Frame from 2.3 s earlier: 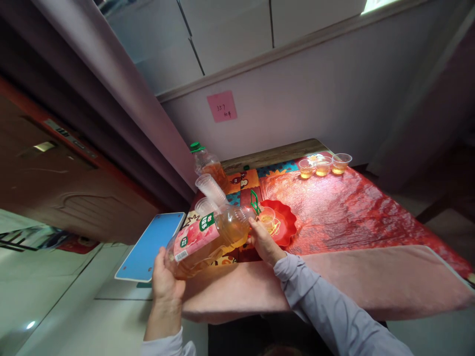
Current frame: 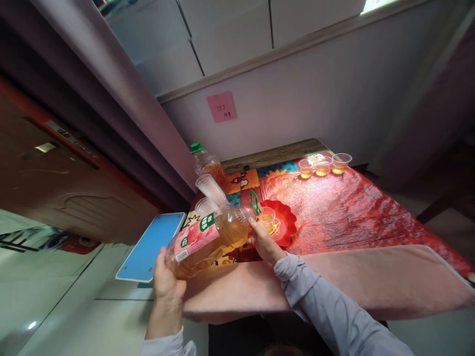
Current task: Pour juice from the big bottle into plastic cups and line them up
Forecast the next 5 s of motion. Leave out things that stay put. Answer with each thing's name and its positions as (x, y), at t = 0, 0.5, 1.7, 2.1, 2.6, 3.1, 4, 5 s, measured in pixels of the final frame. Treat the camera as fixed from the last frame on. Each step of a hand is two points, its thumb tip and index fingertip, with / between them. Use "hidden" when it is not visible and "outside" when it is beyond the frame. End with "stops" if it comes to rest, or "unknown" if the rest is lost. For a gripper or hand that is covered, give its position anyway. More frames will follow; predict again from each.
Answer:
big juice bottle with pink label and green handle: (211, 240) (211, 240) (201, 250) (197, 252) (192, 253) (194, 254) (195, 249) (193, 242)
clear plastic cup: (266, 219) (266, 219) (266, 219) (266, 219) (266, 219) (265, 217) (287, 170) (291, 172)
left hand: (166, 249)/(177, 239) (166, 250)/(178, 239) (172, 247)/(174, 232) (205, 240)/(199, 217) (190, 235)/(188, 224) (195, 234)/(191, 223) (193, 233)/(190, 218) (188, 233)/(186, 217)
right hand: (247, 217)/(238, 217) (247, 217)/(238, 217) (207, 238)/(213, 223) (200, 243)/(206, 220) (264, 215)/(267, 203) (262, 226)/(264, 209) (283, 171)/(284, 156) (288, 172)/(288, 160)

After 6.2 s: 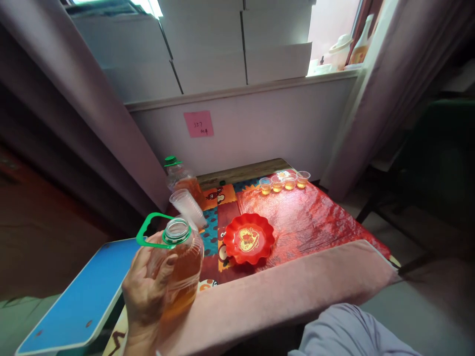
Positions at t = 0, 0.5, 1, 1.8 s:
big juice bottle with pink label and green handle: (178, 269) (182, 271) (162, 282) (164, 283)
left hand: (174, 252)/(166, 240) (176, 253)/(168, 239) (156, 263)/(155, 249) (158, 268)/(155, 250)

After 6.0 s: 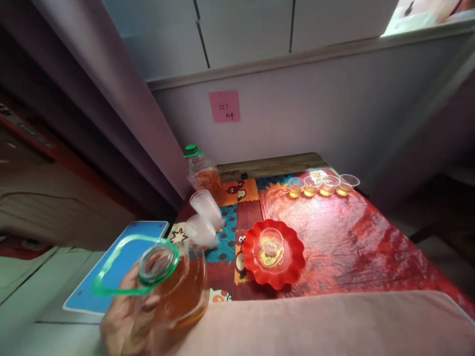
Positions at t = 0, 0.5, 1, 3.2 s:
big juice bottle with pink label and green handle: hidden (171, 304) (165, 310) (193, 293)
red scalloped bowl: (273, 254) (273, 254) (273, 254) (271, 234)

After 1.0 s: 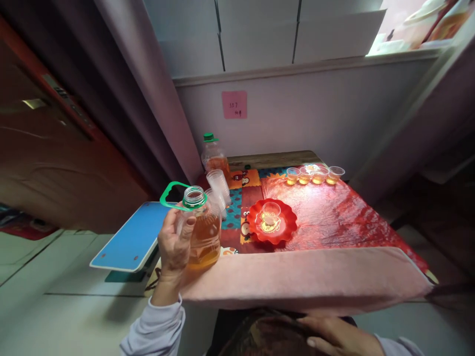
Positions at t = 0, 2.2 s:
big juice bottle with pink label and green handle: (199, 232) (218, 224)
red scalloped bowl: (272, 222) (270, 208)
left hand: (194, 216)/(191, 212) (220, 214)/(209, 203)
right hand: (298, 344)/(293, 345) (275, 226)/(272, 224)

